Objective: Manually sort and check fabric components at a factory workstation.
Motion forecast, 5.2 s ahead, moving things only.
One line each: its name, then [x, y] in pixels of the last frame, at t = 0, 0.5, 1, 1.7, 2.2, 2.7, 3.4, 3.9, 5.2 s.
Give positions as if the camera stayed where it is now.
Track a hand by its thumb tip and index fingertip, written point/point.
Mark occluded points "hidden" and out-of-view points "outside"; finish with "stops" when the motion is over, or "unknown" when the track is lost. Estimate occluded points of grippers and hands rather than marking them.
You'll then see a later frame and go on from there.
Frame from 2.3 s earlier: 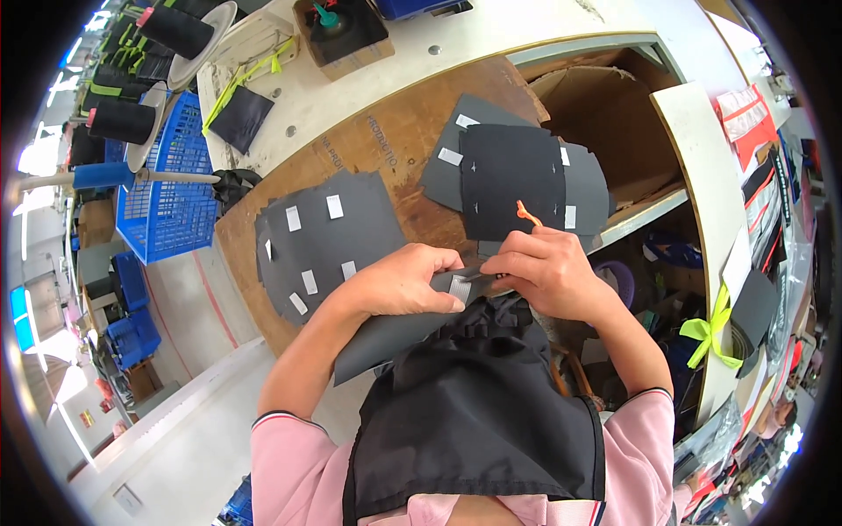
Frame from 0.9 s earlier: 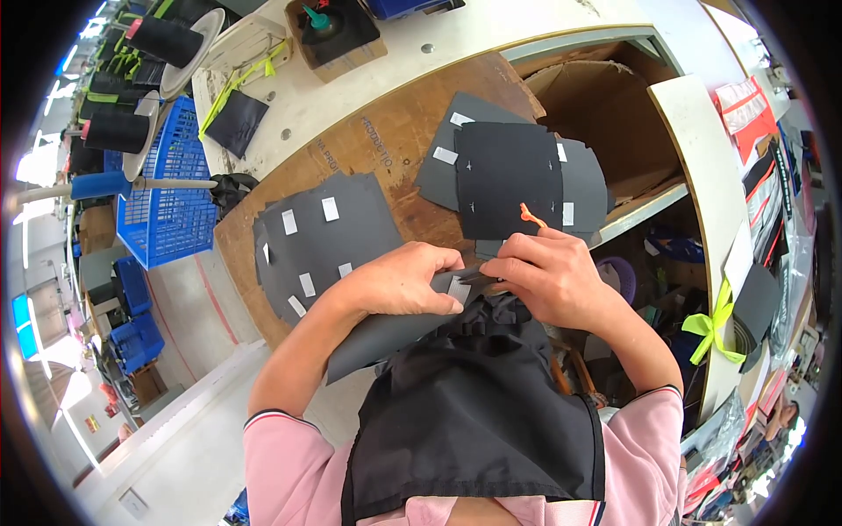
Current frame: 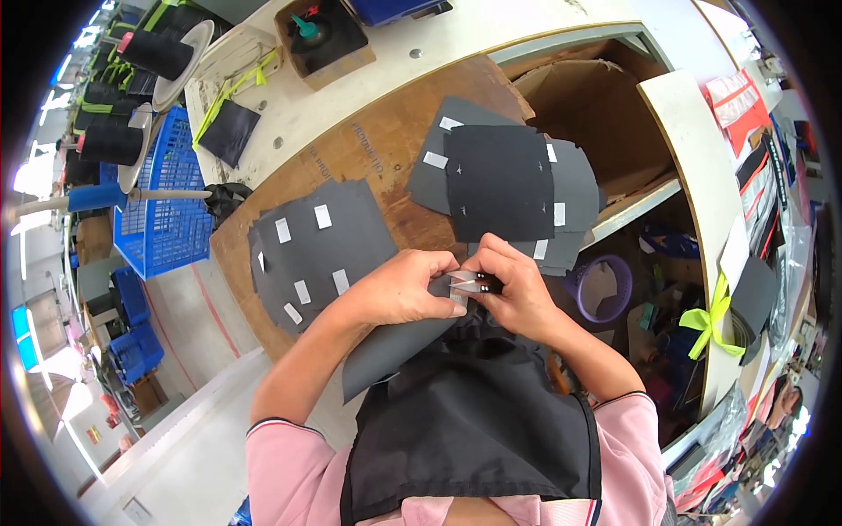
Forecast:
thread snips with orange cord: [479, 283] [495, 284] [480, 281] [537, 192] [551, 198] [522, 245] [492, 280] [506, 273] [453, 290]
gray fabric panel with reflective tabs: [401, 339] [404, 340] [402, 336] [306, 269] [309, 261] stops
gray fabric panel with reflective tabs: [500, 183] [500, 183] [500, 183] [500, 183] [501, 187] [460, 232] [427, 306] [427, 301] [407, 306]
left hand: [459, 314]/[450, 293] [460, 308]/[454, 287] [457, 306]/[450, 286] [302, 262]/[285, 230] [481, 221]/[474, 175] [450, 210]/[447, 206] [449, 264]/[453, 274] [450, 268]/[454, 272] [431, 312]/[427, 296]
right hand: [473, 289]/[471, 276] [489, 294]/[491, 270] [482, 292]/[484, 273] [528, 200]/[541, 186] [535, 201]/[550, 192] [501, 240]/[489, 224] [494, 288]/[494, 267] [488, 280]/[491, 256] [465, 297]/[462, 281]

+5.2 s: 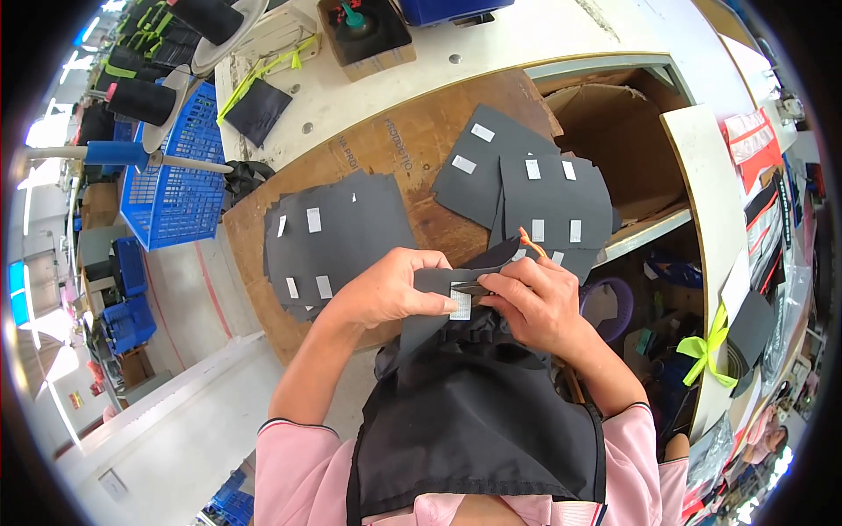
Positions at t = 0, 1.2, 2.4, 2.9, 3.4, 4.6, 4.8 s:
thread snips with orange cord: [479, 288] [512, 226] [526, 285] [520, 252] [511, 248] [513, 279] [534, 238]
gray fabric panel with reflective tabs: [441, 296] [441, 249] [459, 278] [447, 277] [453, 299] [439, 309] [388, 312]
left hand: [456, 307]/[451, 292] [386, 250]/[348, 195] [466, 246]/[455, 228] [453, 257]/[447, 228] [467, 264]/[467, 257] [463, 264]/[470, 268] [391, 258]/[396, 252]
right hand: [489, 297]/[490, 279] [490, 253]/[483, 240] [505, 277]/[516, 258] [505, 273]/[510, 242] [490, 262]/[496, 251] [507, 288]/[514, 270] [523, 247]/[532, 228]

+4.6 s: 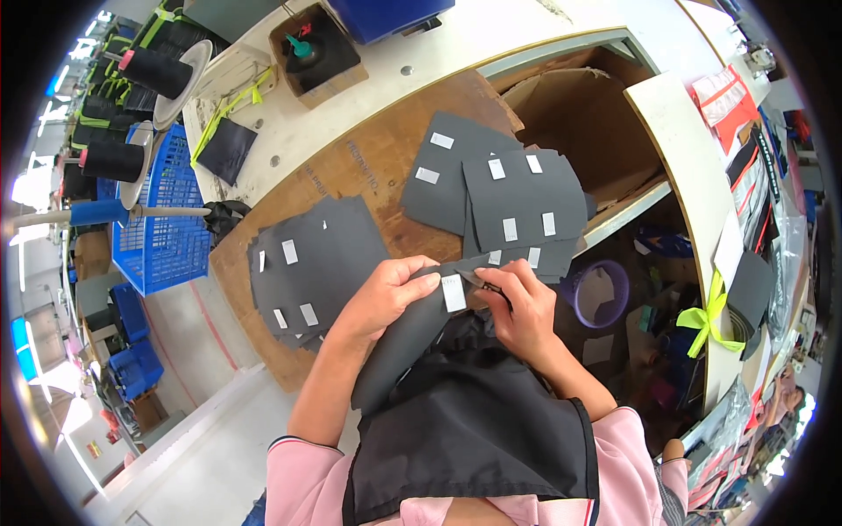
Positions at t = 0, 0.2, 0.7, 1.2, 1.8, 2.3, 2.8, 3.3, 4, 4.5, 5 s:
thread snips with orange cord: [487, 285] [506, 240] [573, 196] [549, 213] [517, 249] [495, 270] [489, 280] [499, 262] [517, 286] [495, 288] [502, 305]
gray fabric panel with reflective tabs: [414, 325] [368, 331] [316, 283] stops
gray fabric panel with reflective tabs: [522, 196] [522, 196] [513, 203] [490, 218] [456, 246] [443, 272] [442, 282] [457, 290] [450, 290] [453, 292] [485, 253]
left hand: [434, 277]/[444, 280] [365, 281]/[369, 273] [381, 222]/[364, 181] [468, 207]/[457, 166] [446, 240]/[451, 229] [441, 262]/[450, 253] [443, 271]/[453, 262] [458, 280]/[465, 269] [449, 283]/[456, 277] stops
right hand: [482, 294]/[485, 277] [496, 250]/[502, 231] [559, 197]/[573, 186] [537, 219]/[545, 207] [508, 252]/[521, 234] [488, 275]/[496, 257] [489, 289]/[496, 270] [490, 276]/[503, 254] [499, 292]/[507, 275] [493, 295]/[499, 276] [494, 276]/[496, 273]

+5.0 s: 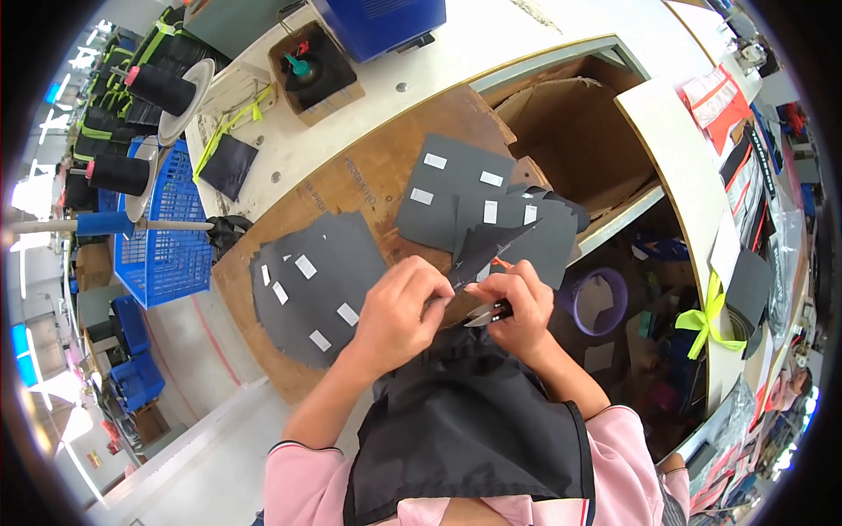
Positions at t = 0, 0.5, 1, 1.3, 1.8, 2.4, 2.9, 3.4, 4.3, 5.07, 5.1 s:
thread snips with orange cord: [492, 313] [494, 286] [514, 274] [499, 266] [481, 292] [522, 260] [481, 239] [484, 263] [476, 300] [494, 281] [493, 281]
gray fabric panel with reflective tabs: [471, 263] [465, 264] [445, 318] [433, 325] [423, 331] [432, 270] [399, 266] [444, 308] [428, 311] [452, 311] [456, 312]
left hand: [439, 297]/[441, 288] [437, 298]/[438, 288] [441, 303]/[440, 284] [455, 294]/[455, 289] [451, 307]/[450, 298] [422, 253]/[419, 236] [364, 276]/[358, 248] [429, 266]/[427, 267] [431, 271]/[432, 255] [436, 282]/[449, 242] [443, 289]/[453, 253]
right hand: [483, 285]/[484, 282] [486, 287]/[483, 271] [489, 280]/[498, 281] [487, 277]/[494, 250] [491, 305]/[490, 286] [505, 275]/[510, 254] [452, 247]/[450, 237] [471, 272]/[480, 247] [476, 303]/[479, 283] [482, 299]/[489, 292] [480, 298]/[485, 292]

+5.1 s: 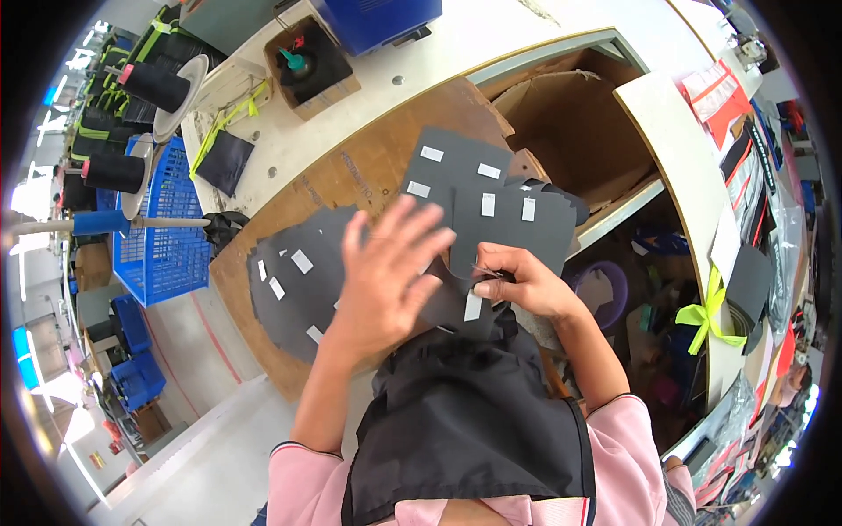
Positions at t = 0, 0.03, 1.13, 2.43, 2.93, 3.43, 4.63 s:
thread snips with orange cord: [492, 274] [492, 274] [471, 297] [545, 235] [518, 266] [529, 276] [472, 297]
gray fabric panel with reflective tabs: [450, 305] [454, 306] [433, 323] [308, 285] stops
gray fabric panel with reflective tabs: [508, 229] [508, 229] [508, 229] [487, 268] [463, 287] [457, 300] [447, 278]
left hand: [432, 275]/[445, 234] [440, 282]/[450, 245] [428, 291]/[433, 290] [499, 249]/[494, 241] [479, 252]/[484, 256] [478, 260]/[485, 266] [464, 253]/[471, 251]
right hand: [481, 293]/[487, 285] [478, 291]/[483, 285] [478, 302]/[479, 286] [528, 239]/[542, 230] [516, 278]/[521, 255] [522, 284]/[530, 266] [475, 306]/[483, 283]

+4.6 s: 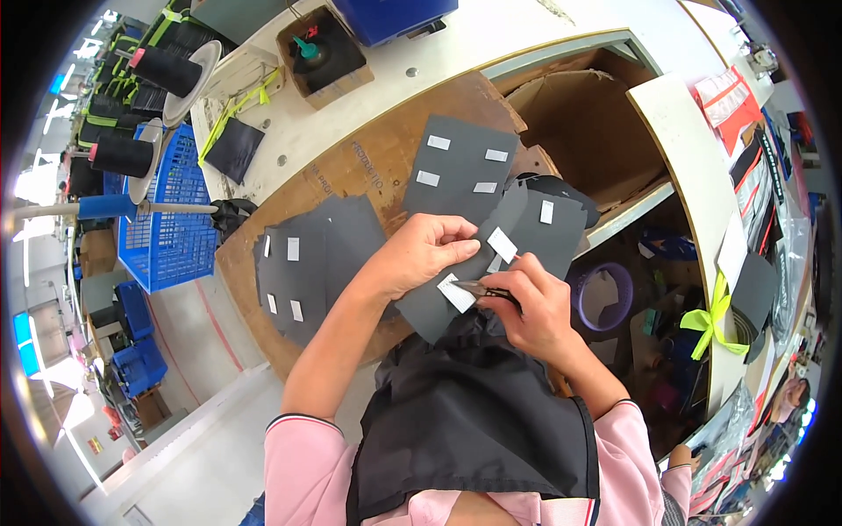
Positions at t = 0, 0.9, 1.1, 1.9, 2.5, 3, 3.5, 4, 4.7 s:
thread snips with orange cord: [484, 291] [517, 245] [535, 235] [516, 273] [519, 246] [513, 247] [505, 286] [502, 293] [494, 288]
gray fabric panel with reflective tabs: [463, 270] [483, 284] [466, 298] [443, 302] [434, 293] [464, 302] [440, 304] [438, 308] [436, 313]
left hand: [478, 246]/[485, 244] [459, 241]/[439, 179] [469, 273]/[473, 239] [462, 273]/[465, 252] [419, 274]/[413, 221] [458, 266]/[459, 264] [453, 258]/[450, 270] [455, 260]/[450, 270] [456, 267]/[453, 276]
right hand: [487, 299]/[496, 277] [494, 256]/[481, 250] [511, 242]/[505, 235] [508, 278]/[516, 260] [496, 273]/[495, 269] [491, 268]/[495, 251] [500, 295]/[504, 270] [502, 302]/[507, 279] [498, 296]/[502, 277]

